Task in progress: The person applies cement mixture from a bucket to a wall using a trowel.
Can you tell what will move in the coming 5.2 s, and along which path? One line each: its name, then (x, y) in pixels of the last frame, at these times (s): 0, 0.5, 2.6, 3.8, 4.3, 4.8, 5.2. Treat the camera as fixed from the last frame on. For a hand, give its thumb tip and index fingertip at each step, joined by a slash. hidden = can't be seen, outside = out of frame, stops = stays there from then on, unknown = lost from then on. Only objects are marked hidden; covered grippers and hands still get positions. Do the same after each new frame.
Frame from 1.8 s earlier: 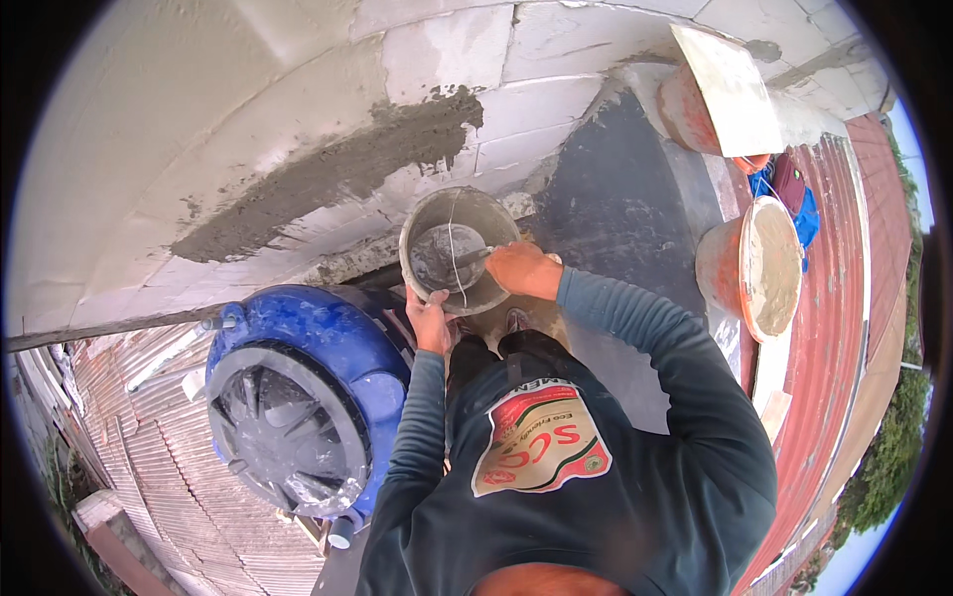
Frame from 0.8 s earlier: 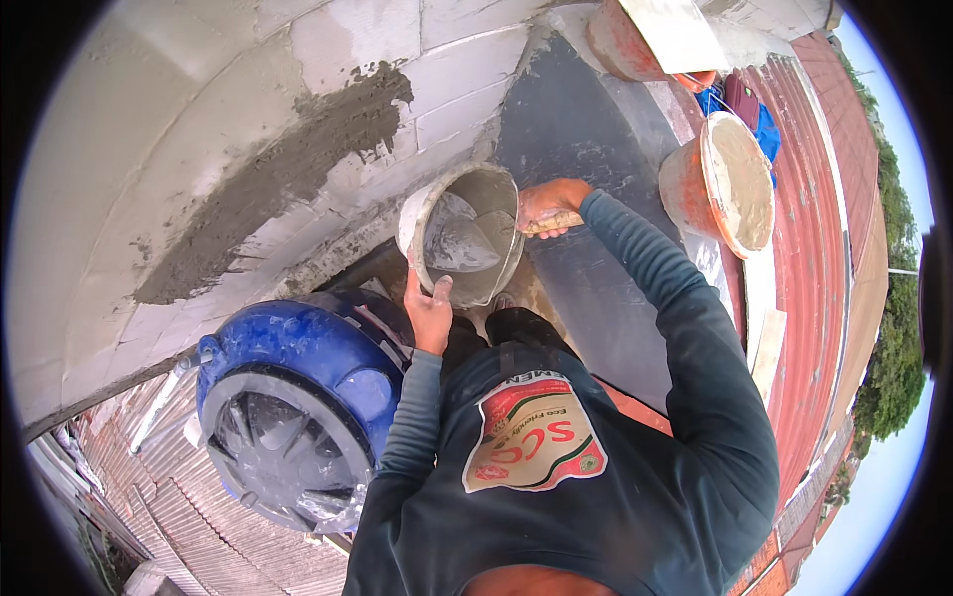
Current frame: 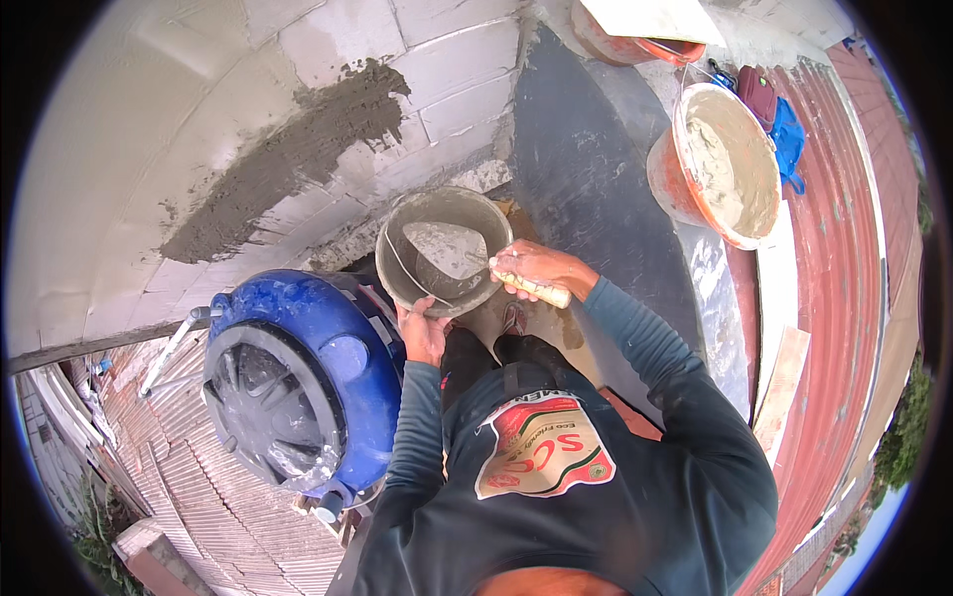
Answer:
gray cement bucket: (444, 252) (421, 242) hidden hidden (433, 256) (458, 278) (490, 297)
wooden-handled trowel: (485, 265) (475, 224) (417, 149) (331, 107) (476, 199) (534, 218) (567, 230)
left hand: (432, 300)/(407, 276) (412, 284)/(390, 264) unknown
right hand: (491, 261)/(501, 279) (482, 225)/(470, 239) (408, 143)/(398, 144) (343, 112)/(319, 121) (466, 204)/(462, 222) (532, 217)/(527, 227) (564, 235)/(556, 240)

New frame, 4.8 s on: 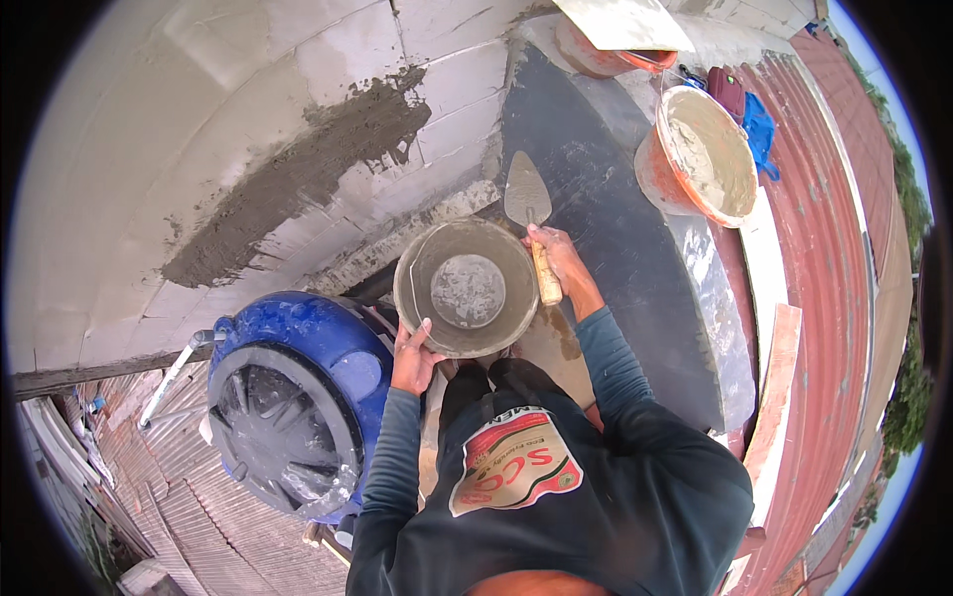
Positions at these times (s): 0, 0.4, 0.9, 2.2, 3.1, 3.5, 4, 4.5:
gray cement bucket: (466, 288) (499, 302) (486, 289) (447, 249) (437, 216) (437, 210) (410, 233) (426, 199)
wooden-handled trowel: (533, 226) (567, 232) (556, 289) (479, 280) (459, 248) (460, 240) (426, 128) (464, 210)
left hand: (426, 327)/(422, 304) (461, 357)/(447, 328) (458, 338)/(442, 322) (421, 302)/(405, 283) (402, 254)/(391, 241) (402, 246)/(392, 234) (390, 260)/(380, 253) (398, 232)/(386, 222)
right hand: (531, 224)/(527, 236) (565, 236)/(556, 243) (562, 300)/(569, 295) (490, 274)/(502, 287) (463, 250)/(467, 268) (467, 240)/(463, 256) (409, 129)/(406, 136) (462, 230)/(474, 226)

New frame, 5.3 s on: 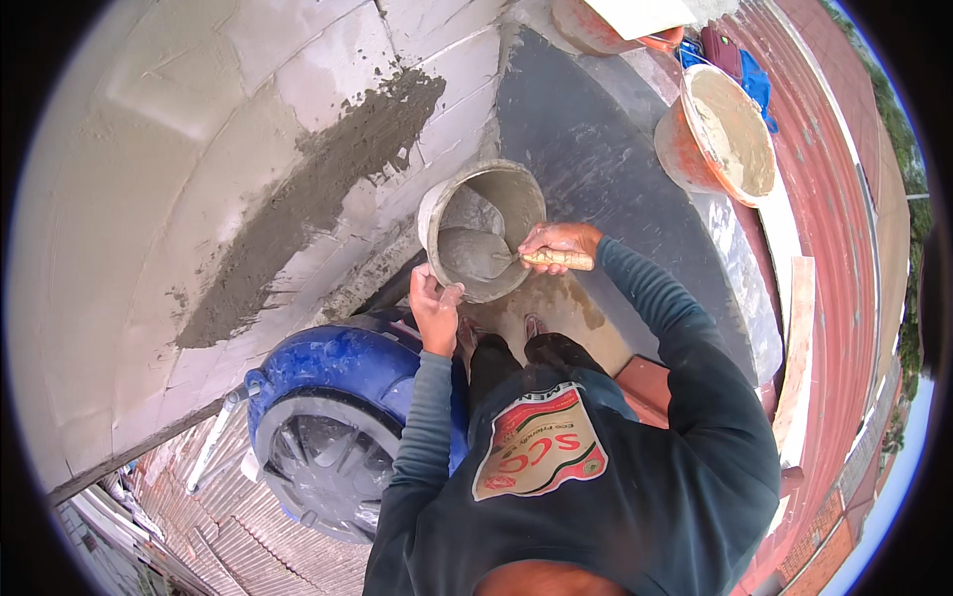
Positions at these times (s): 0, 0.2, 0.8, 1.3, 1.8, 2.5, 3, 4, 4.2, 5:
gray cement bucket: (481, 231) (471, 234) (441, 233) (419, 216) (423, 246) (469, 270) (460, 260) (479, 245) (503, 250) (500, 232)
wooden-handled trowel: (511, 256) (503, 260) (515, 203) (457, 127) (434, 175) (371, 151) (359, 135) (489, 215) (535, 231) (541, 260)
left hand: (458, 286)/(442, 268) (445, 284)/(429, 270) (423, 280)/(406, 271) (411, 255)/(395, 249) (417, 288)/(402, 284) (419, 313)/(436, 301) (424, 302)/(418, 297) (464, 294)/(445, 283) (485, 307)/(467, 295) (477, 279)/(459, 264)
right hand: (520, 251)/(531, 265) (514, 259)/(522, 276) (516, 207)/(508, 215) (441, 153)/(437, 160) (430, 171)/(423, 183) (373, 141)/(360, 151) (361, 129)/(344, 141) (511, 236)/(508, 228) (542, 230)/(560, 229) (544, 264)/(551, 280)

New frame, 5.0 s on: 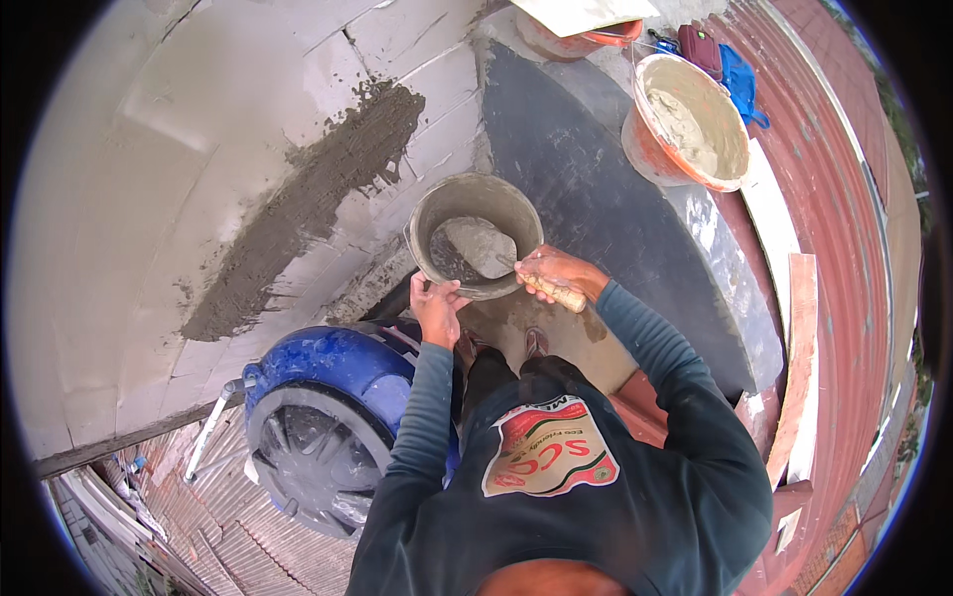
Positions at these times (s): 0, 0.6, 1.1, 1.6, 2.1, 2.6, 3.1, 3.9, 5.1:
gray cement bucket: (475, 238) (435, 214) (429, 188) (410, 240) (401, 268) (400, 240) (410, 246) (404, 277) (404, 282)
wooden-handled trowel: (512, 264) (462, 153) (467, 162) (408, 158) (350, 154) (356, 116) (392, 117) (359, 166) (327, 140)
left hand: (453, 284)/(436, 270) (420, 253)/(403, 245) (415, 225)/(399, 219) (400, 285)/(383, 276) (386, 315)/(372, 307) (389, 280)/(373, 271) (387, 290)/(371, 280) (389, 321)/(374, 313) (391, 322)/(377, 315)
right hand: (515, 267)/(524, 283) (444, 151)/(443, 158) (455, 191)/(461, 197) (403, 157)/(395, 168) (350, 146)/(339, 157) (367, 111)/(341, 123) (365, 122)/(367, 135) (371, 165)/(350, 179) (341, 136)/(316, 158)

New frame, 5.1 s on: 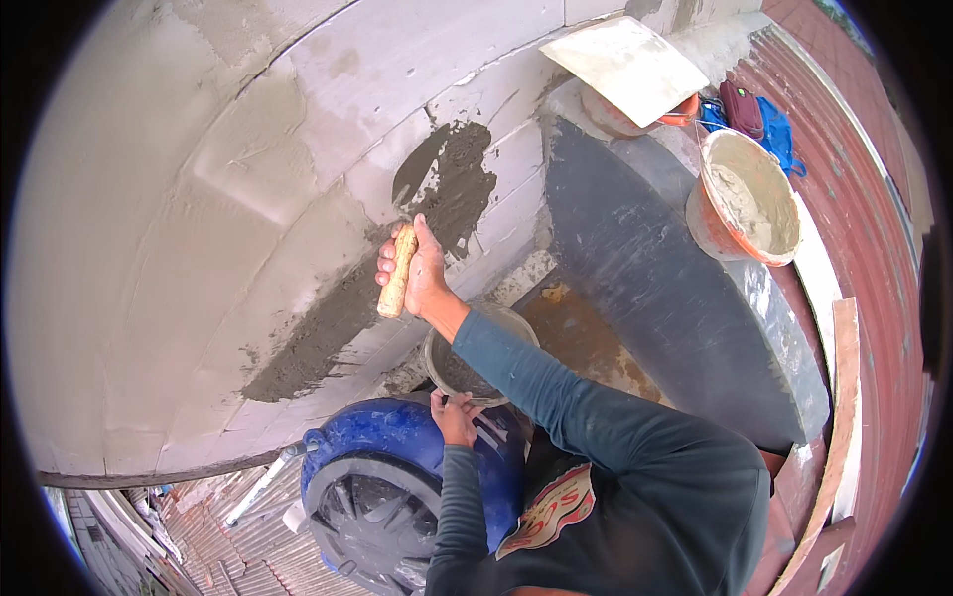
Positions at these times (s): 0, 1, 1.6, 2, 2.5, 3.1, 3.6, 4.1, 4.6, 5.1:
gray cement bucket: (476, 356) (499, 363) (490, 329) (491, 319) (492, 332) (495, 300) (488, 302) (483, 344) (480, 350) (475, 319)
wooden-handled trowel: (410, 218) (497, 253) (496, 202) (481, 212) (466, 237) (469, 193) (511, 270) (499, 279) (463, 254) (450, 221)
left hand: (463, 395)/(449, 387) (494, 407)/(479, 404) (491, 374)/(475, 372) (490, 363)/(476, 359) (492, 374)/(477, 371) (491, 344)/(476, 339) (481, 347)/(466, 340) (480, 386)/(464, 381) (483, 395)/(469, 392) (474, 365)/(459, 360)
right hand: (424, 214)/(399, 235) (511, 250)/(508, 239) (516, 194)/(514, 186) (508, 207)/(507, 198) (483, 227)/(482, 218) (496, 182)/(493, 174) (539, 285)/(532, 269) (515, 281)/(511, 268) (474, 246)/(480, 246) (472, 212)/(482, 211)

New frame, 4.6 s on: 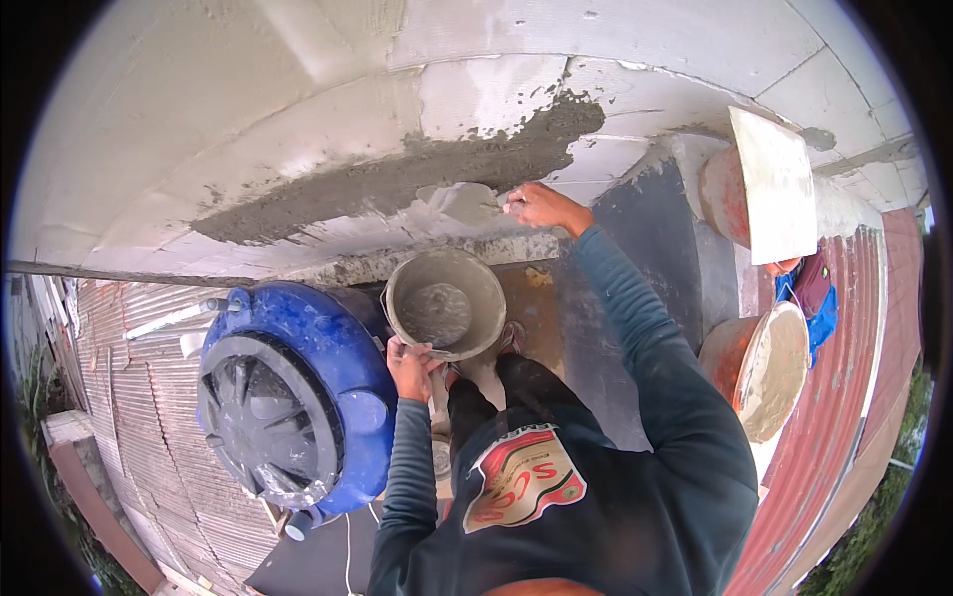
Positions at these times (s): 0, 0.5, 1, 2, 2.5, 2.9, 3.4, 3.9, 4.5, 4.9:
gray cement bucket: (444, 304) (458, 275) (461, 282) (489, 335) (468, 311) (474, 279) (479, 262) (473, 261) (473, 261) (478, 252)
wooden-handled trowel: (488, 206) (502, 175) (511, 275) (525, 329) (466, 191) (504, 174) (519, 181) (507, 205) (524, 185) (535, 225)
left hand: (421, 347)/(409, 337) (430, 317)/(419, 303) (432, 319)/(419, 304) (452, 376)/(440, 361) (437, 353)/(427, 339) (442, 318)/(432, 304) (447, 300)/(435, 285) (443, 295)/(431, 280) (442, 296)/(431, 280) (446, 289)/(436, 273)
right hand: (505, 207)/(509, 209) (529, 184)/(539, 187) (516, 293)/(520, 271) (543, 356)/(552, 337) (484, 192)/(499, 206) (533, 179)/(553, 195) (543, 184)/(566, 197) (530, 211)/(549, 215) (548, 186)/(570, 199) (549, 248)/(556, 230)

